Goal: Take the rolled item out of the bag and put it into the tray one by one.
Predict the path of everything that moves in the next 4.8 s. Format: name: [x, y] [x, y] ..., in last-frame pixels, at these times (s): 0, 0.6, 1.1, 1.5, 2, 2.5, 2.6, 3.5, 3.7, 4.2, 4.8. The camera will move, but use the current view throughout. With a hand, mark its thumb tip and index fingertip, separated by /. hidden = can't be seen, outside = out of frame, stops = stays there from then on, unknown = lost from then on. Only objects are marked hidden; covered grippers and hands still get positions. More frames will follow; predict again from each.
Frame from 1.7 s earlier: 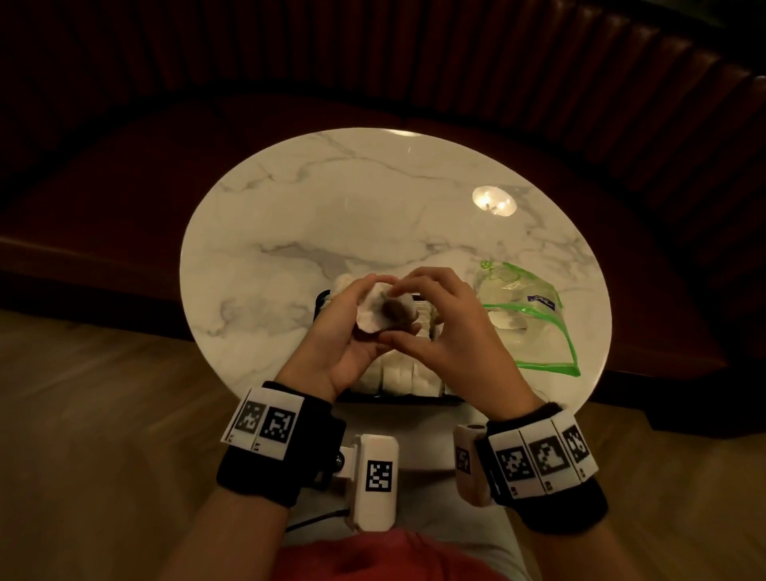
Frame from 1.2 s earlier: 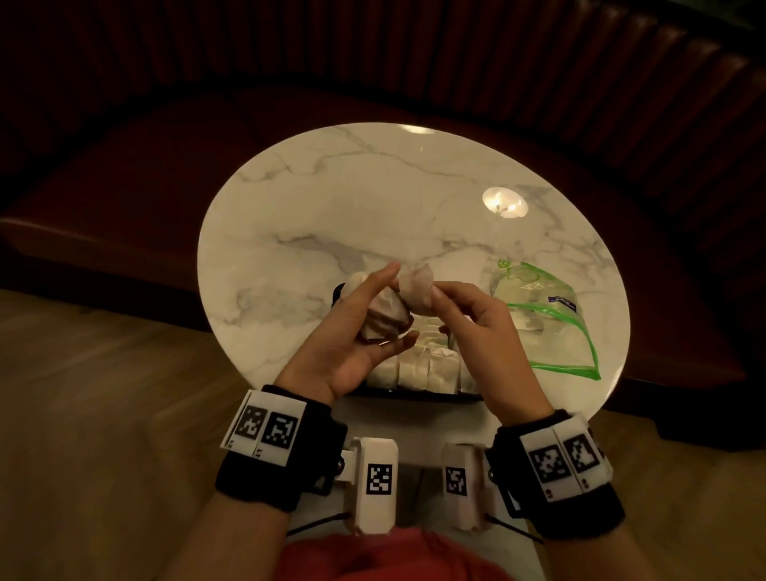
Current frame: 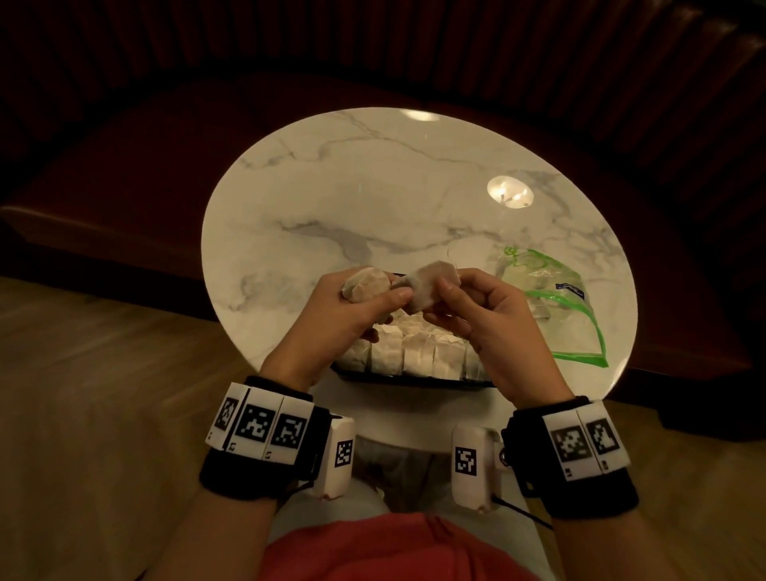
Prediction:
handful of white rolled pouches: [365, 285] [354, 286] [304, 299] [314, 320] [307, 313] [344, 310] [346, 314] [339, 284] [334, 274] [342, 274] [302, 282]
white rolled pouch: [429, 285] [413, 280] [375, 329] [349, 349] [349, 352] stops
white rolled pouch: hidden hidden hidden hidden hidden hidden [361, 306] [397, 281] [384, 265] [404, 258] [378, 316]
left hand: [405, 289]/[406, 287] [392, 287]/[389, 294] [325, 303]/[329, 305] [333, 334]/[333, 328] [335, 322]/[335, 320] [381, 336]/[388, 323] [395, 330]/[397, 313] [383, 290]/[388, 266] [379, 278]/[378, 258] [383, 277]/[386, 263] [338, 277]/[342, 271]
right hand: [444, 283]/[431, 283] [421, 295]/[445, 270] [386, 333]/[373, 319] [367, 347]/[343, 337] [349, 345]/[345, 333] [351, 310]/[353, 303] [366, 304]/[361, 299] [419, 273]/[413, 256] [407, 276]/[423, 248] [417, 278]/[416, 255] [385, 324]/[376, 296]

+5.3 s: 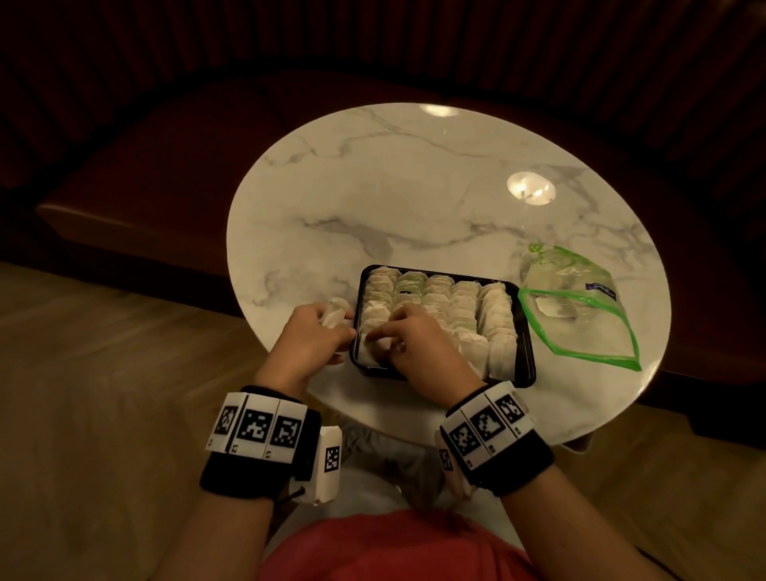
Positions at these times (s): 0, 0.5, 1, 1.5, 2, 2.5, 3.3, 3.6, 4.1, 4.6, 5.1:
handful of white rolled pouches: [335, 313] [351, 300] [359, 295] [361, 295] [350, 278] [335, 286] [360, 298] [370, 302] [374, 284] [364, 278] [342, 270]
white rolled pouch: hidden hidden [386, 292] [415, 299] [403, 267] [422, 305] [410, 352] stops
white rolled pouch: hidden hidden hidden hidden hidden hidden [364, 324] [375, 323] [420, 303] [423, 287] [438, 258]
left hand: [354, 326]/[358, 315] [389, 310]/[385, 296] [401, 308]/[404, 288] [400, 305]/[413, 289] [391, 283]/[389, 268] [366, 278]/[370, 277] [347, 251]/[397, 288] [378, 265]/[409, 286] [409, 305]/[423, 282] [404, 289]/[407, 276] [377, 264]/[386, 266]
right hand: [385, 345]/[365, 332] [375, 293]/[371, 282] [402, 290]/[399, 289] [419, 279]/[414, 270] [419, 288]/[447, 253] [429, 318]/[423, 302] [400, 307]/[391, 297] [388, 316]/[386, 306] [429, 280]/[422, 279] [438, 282]/[455, 256] [451, 274]/[454, 263]

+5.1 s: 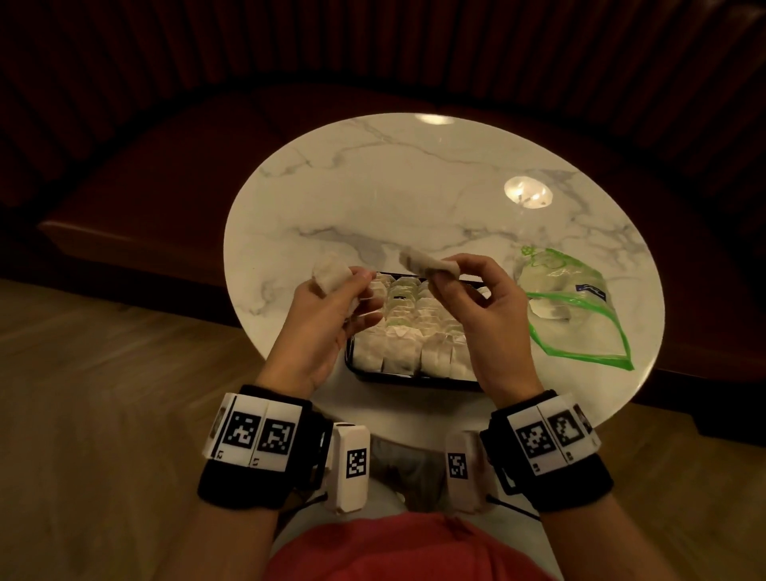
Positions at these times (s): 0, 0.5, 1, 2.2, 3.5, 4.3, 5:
handful of white rolled pouches: [333, 277] [348, 271] [353, 268] [361, 272] [378, 276] [382, 284] [392, 295]
white rolled pouch: [426, 262] [392, 268] [404, 284] [405, 289] [415, 313] [414, 322] [417, 331]
left hand: [368, 270]/[375, 272] [388, 261]/[397, 264] [391, 259]/[398, 260] [395, 266]/[406, 268] [407, 284]/[413, 291] [422, 292]/[429, 298] [424, 301]/[426, 308]
right hand: [440, 277]/[442, 267] [398, 313]/[398, 289] [422, 290]/[431, 276] [415, 285]/[407, 289] [425, 318]/[422, 322] [435, 319]/[422, 316] [443, 300]/[442, 281]

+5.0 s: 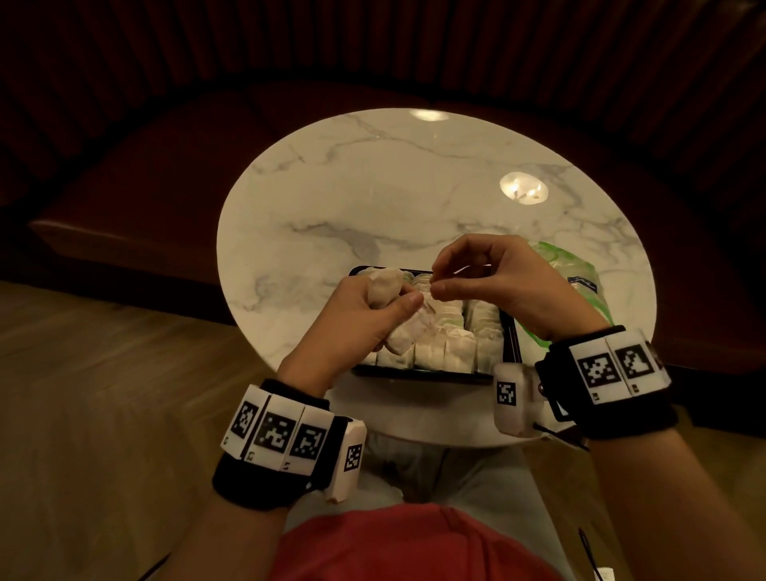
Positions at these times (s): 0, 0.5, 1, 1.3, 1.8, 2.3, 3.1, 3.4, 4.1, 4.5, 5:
handful of white rolled pouches: [384, 287] [370, 273] [362, 271] [369, 273] [376, 282] [380, 292] [360, 294] [358, 295] [375, 314] [380, 340] [373, 299]
white rolled pouch: [409, 323] [405, 309] [398, 304] [406, 308] [428, 277] [425, 293] [426, 347] stops
white rolled pouch: hidden hidden hidden hidden hidden hidden hidden hidden [378, 317] [388, 328] [416, 292]
left hand: [416, 293]/[418, 300] [401, 270]/[410, 277] [400, 273]/[401, 276] [412, 271]/[413, 272] [416, 273]/[423, 295] [421, 305]/[414, 305] [390, 291]/[392, 295] [389, 291]/[389, 295] [346, 253]/[411, 298] [389, 275]/[420, 314] [407, 272]/[419, 294]
right hand: [434, 291]/[433, 273] [419, 292]/[431, 233] [426, 277]/[426, 262] [420, 283]/[411, 273] [446, 259]/[439, 255] [442, 278]/[436, 280] [425, 327]/[427, 330] [430, 332]/[434, 311] [425, 300]/[416, 289] [396, 317]/[396, 313] [420, 307]/[424, 292]

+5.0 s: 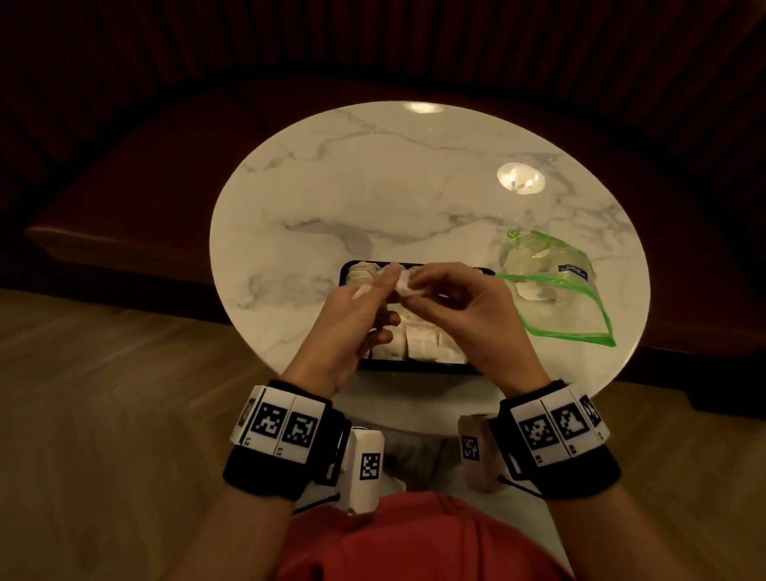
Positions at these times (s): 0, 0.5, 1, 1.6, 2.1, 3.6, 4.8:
white rolled pouch: [406, 284] [412, 279] [423, 263] [410, 290] [407, 288] [385, 280] [424, 283]
left hand: [395, 264]/[409, 286] [410, 293]/[420, 279] [419, 271]/[416, 260] [400, 272]/[413, 265] [401, 269]/[404, 265] [379, 257]/[387, 252] [420, 294]/[425, 286]
right hand: [410, 299]/[413, 284] [416, 290]/[418, 259] [422, 273]/[435, 262] [415, 286]/[415, 257] [413, 299]/[405, 289] [430, 278]/[416, 279] [441, 274]/[435, 264]

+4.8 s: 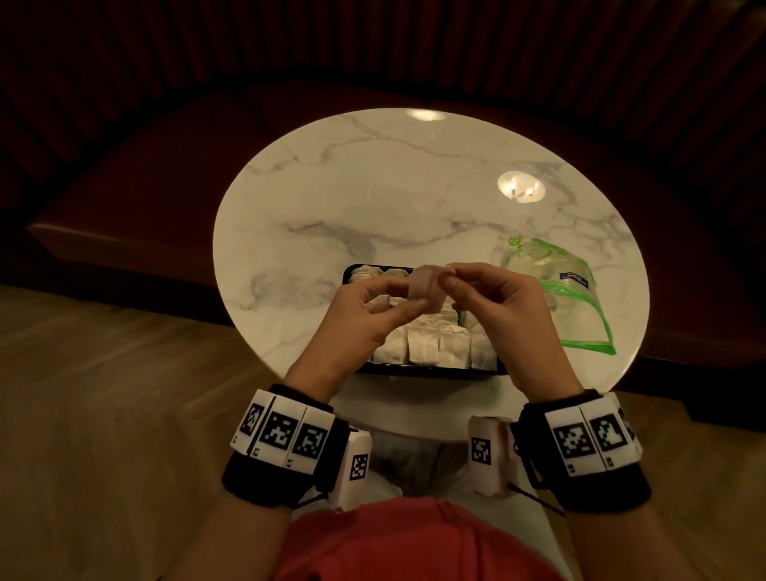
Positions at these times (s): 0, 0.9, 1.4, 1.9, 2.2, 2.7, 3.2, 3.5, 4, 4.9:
handful of white rolled pouches: hidden hidden [366, 290] [369, 290] [364, 285] [373, 288] [382, 306] [397, 313] hidden hidden
white rolled pouch: [427, 287] [420, 282] [422, 287] [417, 293] [414, 287] [420, 296] [434, 299] [446, 293] [484, 331] [485, 345]
left hand: [423, 298]/[428, 291] [410, 284]/[416, 276] [412, 276]/[412, 268] [412, 279]/[410, 276] [408, 273]/[408, 269] [420, 281]/[416, 278] [424, 305]/[429, 299] [440, 309]/[441, 306] [422, 299]/[422, 293] [420, 296]/[424, 297]
right hand: [444, 279]/[439, 269] [430, 296]/[446, 252] [435, 291]/[433, 286] [429, 295]/[426, 292] [439, 282]/[428, 275] [442, 280]/[437, 274] [448, 276]/[441, 265] [457, 282]/[454, 268] [495, 334]/[491, 327] [485, 354]/[474, 327]

